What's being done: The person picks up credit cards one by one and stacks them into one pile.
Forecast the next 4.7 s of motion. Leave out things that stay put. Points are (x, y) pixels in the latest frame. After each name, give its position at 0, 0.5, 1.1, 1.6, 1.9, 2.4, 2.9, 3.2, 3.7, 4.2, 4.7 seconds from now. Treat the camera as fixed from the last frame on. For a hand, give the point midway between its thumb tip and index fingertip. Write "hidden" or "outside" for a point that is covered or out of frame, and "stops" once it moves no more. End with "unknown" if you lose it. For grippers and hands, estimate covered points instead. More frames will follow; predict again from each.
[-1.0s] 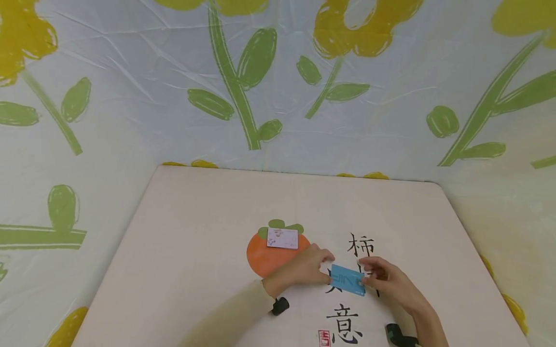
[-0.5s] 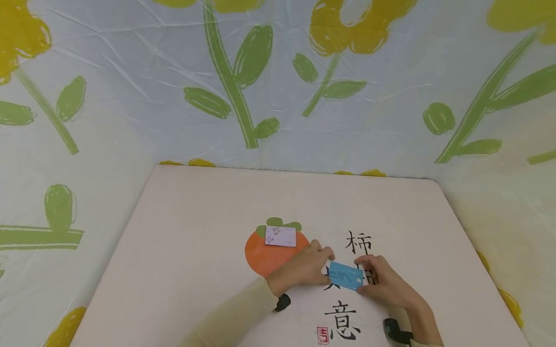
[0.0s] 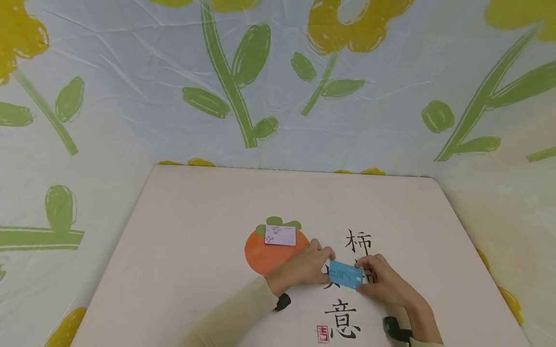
blue credit card: (346, 275) (346, 275) (346, 271) (338, 263) (325, 251) (302, 241) (285, 235) (280, 233) stops
left hand: (341, 271) (341, 271) (340, 263) (331, 254) (319, 243) (296, 235) (280, 229) (275, 225) stops
right hand: (366, 277) (366, 276) (366, 265) (360, 253) (351, 245) (328, 234) (310, 228) (306, 226) stops

